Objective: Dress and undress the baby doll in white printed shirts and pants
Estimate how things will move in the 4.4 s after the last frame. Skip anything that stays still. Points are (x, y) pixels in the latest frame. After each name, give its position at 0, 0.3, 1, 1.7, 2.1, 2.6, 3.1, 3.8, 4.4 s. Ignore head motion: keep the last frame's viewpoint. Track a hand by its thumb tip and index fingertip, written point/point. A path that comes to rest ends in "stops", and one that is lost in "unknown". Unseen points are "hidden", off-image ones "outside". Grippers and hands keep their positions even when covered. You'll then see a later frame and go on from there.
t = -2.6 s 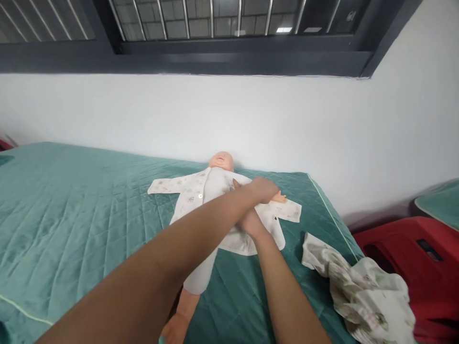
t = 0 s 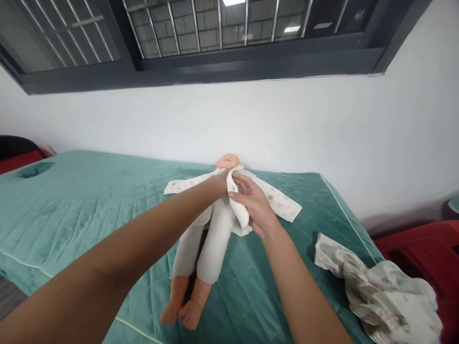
white printed baby shirt: (229, 197) (221, 200) (217, 200) (212, 198) (217, 196) (215, 200) (215, 200) (215, 200) (230, 197)
right hand: (230, 191)/(232, 174) (220, 200)/(219, 179) (215, 196)/(212, 190) (231, 229)/(238, 212) (239, 230)/(241, 222) (244, 234)/(248, 227) (245, 239)/(248, 229) (268, 217)/(259, 217) (293, 201)/(289, 193)

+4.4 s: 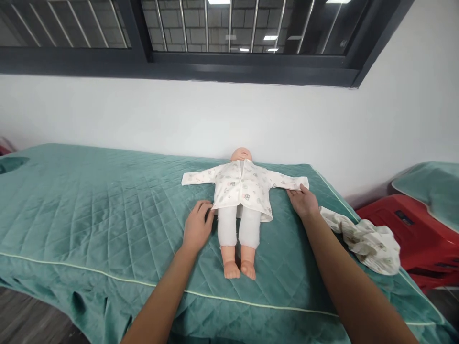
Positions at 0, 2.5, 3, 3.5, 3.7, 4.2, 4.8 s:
baby doll: (241, 199) (242, 191) stops
white printed baby shirt: (242, 186) (243, 182) (243, 182) (242, 181) (242, 180) (242, 174) (242, 171)
left hand: (212, 210)/(215, 208) (208, 170)/(215, 171) (189, 174)/(192, 170) (187, 174)/(187, 173) (182, 173)/(177, 172) (243, 192)/(244, 178) (234, 183)/(234, 184)
right hand: (299, 184)/(295, 179) (264, 176)/(260, 175) (275, 174)/(273, 184) (248, 201)/(248, 196) (248, 206)/(246, 197) (259, 192)/(258, 195) (263, 188)/(264, 190)

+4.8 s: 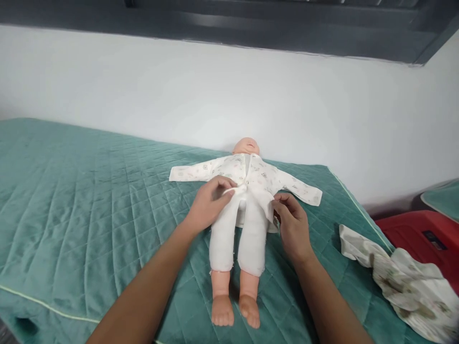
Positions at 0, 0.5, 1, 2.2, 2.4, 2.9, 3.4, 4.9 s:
white printed baby pants: (404, 280) (404, 280) (404, 280) (423, 295) (429, 305) hidden hidden hidden
left hand: (233, 190)/(232, 192) (205, 175)/(199, 172) (219, 177)/(219, 169) (184, 210)/(184, 203) (189, 244)/(195, 234) unknown
right hand: (272, 201)/(274, 202) (281, 198)/(283, 200) (287, 199)/(291, 204) (387, 295)/(385, 275) (397, 292)/(404, 294) (291, 274)/(310, 278) unknown

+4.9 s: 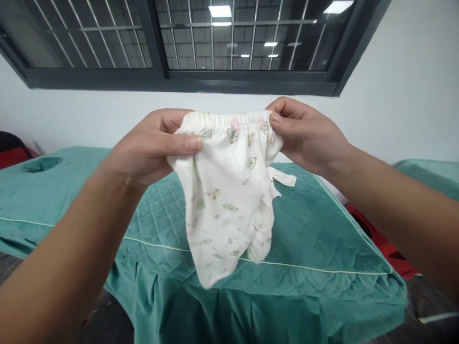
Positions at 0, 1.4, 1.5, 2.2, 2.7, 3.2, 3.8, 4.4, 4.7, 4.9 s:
white printed baby pants: (228, 191) (235, 206) (231, 207) (226, 205) (238, 223) (239, 247) (246, 230) (241, 202) (237, 193) (235, 191)
left hand: (212, 137)/(207, 140) (230, 166)/(238, 173) (232, 166)/(241, 175) (227, 178)/(243, 186) (250, 200)/(252, 198) (255, 222)/(251, 224) (262, 209)/(262, 207) (252, 183)/(247, 182) (237, 182)/(237, 182) (235, 178)/(234, 181)
right hand: (265, 117)/(268, 127) (237, 196)/(232, 198) (236, 195)/(232, 198) (241, 178)/(232, 180) (254, 205)/(246, 202) (255, 222)/(251, 220) (263, 210)/(262, 205) (258, 190)/(259, 188) (243, 191)/(244, 183) (233, 186)/(239, 185)

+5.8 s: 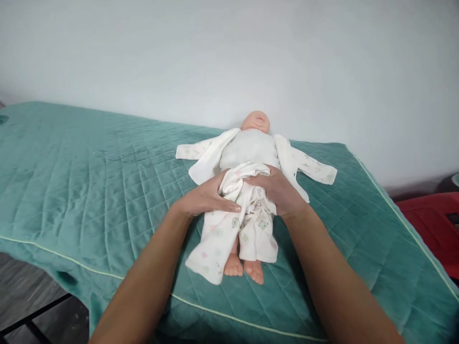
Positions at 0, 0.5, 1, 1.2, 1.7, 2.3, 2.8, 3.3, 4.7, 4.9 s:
white printed baby pants: (235, 219) (234, 216) (239, 217) (234, 226) (254, 263) (242, 260) (237, 249) (233, 224) (242, 212) (241, 222)
left hand: (239, 205)/(245, 177) (233, 178)/(237, 171) (233, 187)/(236, 175) (226, 191)/(234, 182) (243, 280)/(243, 248) (219, 281)/(217, 269) (206, 232)/(206, 227) (212, 183)/(216, 183) (207, 168)/(216, 179) (223, 182)/(224, 182)
right hand: (241, 179)/(236, 170) (231, 193)/(226, 183) (235, 194)/(225, 181) (233, 210)/(223, 194) (240, 217)/(240, 217) (236, 229)/(247, 223) (238, 235)/(233, 221) (239, 206)/(233, 203) (264, 171)/(255, 172) (249, 190)/(244, 180)

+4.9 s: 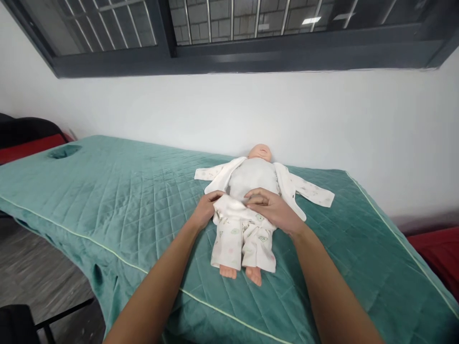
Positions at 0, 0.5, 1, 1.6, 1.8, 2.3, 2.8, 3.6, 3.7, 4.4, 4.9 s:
white printed baby pants: (242, 231) (242, 237) (243, 232) (247, 218) (246, 221) (246, 225) (245, 223) (246, 223) (247, 223) (249, 227) (248, 232)
left hand: (230, 199)/(231, 199) (233, 216)/(237, 211) (245, 203)/(242, 206) (232, 177)/(229, 183) (232, 178)/(230, 185) (246, 190)/(244, 183) (230, 178)/(226, 182) (233, 185)/(227, 191) (232, 186)/(228, 191) (232, 186)/(232, 187) (232, 193)/(234, 191)
right hand: (248, 204)/(246, 198) (242, 221)/(251, 218) (249, 200)/(256, 203) (283, 184)/(284, 177) (271, 187)/(275, 181) (265, 189)/(263, 185) (264, 188)/(266, 187) (271, 189)/(274, 184) (272, 188)/(275, 185) (279, 204)/(277, 196) (277, 206)/(275, 198)

